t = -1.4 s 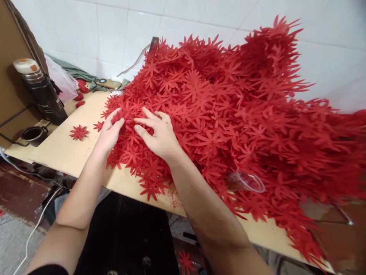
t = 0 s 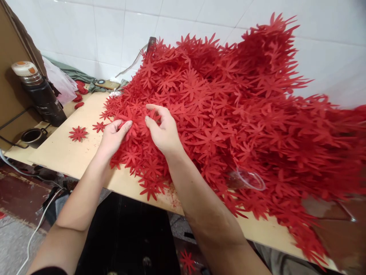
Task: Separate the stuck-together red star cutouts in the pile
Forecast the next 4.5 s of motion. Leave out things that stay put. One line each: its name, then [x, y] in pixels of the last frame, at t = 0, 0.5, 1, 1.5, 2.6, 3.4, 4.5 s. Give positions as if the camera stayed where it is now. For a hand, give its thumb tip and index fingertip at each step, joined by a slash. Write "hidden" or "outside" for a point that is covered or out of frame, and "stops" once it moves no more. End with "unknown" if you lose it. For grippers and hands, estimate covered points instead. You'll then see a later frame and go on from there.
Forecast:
stuck-together red star cutouts: [128, 122] [133, 123] [131, 123] [126, 115] [139, 122] [138, 120] [134, 120]
left hand: [135, 121]/[124, 134] [137, 128]/[134, 132] [135, 124]/[129, 130] [128, 114]/[124, 121] [137, 124]/[132, 127] [141, 125]/[133, 130] [139, 121]/[136, 120]
right hand: [145, 116]/[145, 109] [137, 114]/[140, 119] [147, 108]/[150, 123] [147, 110]/[152, 129] [146, 106]/[149, 116] [137, 116]/[141, 117] [135, 120]/[141, 129]

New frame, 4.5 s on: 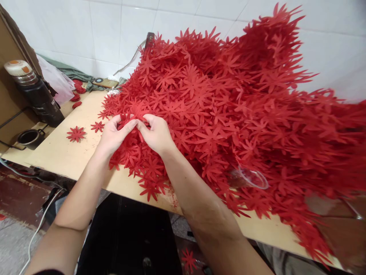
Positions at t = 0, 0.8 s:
left hand: [137, 120]/[134, 119] [129, 118]/[127, 122]
right hand: [133, 120]/[140, 129] [141, 119]/[148, 126]

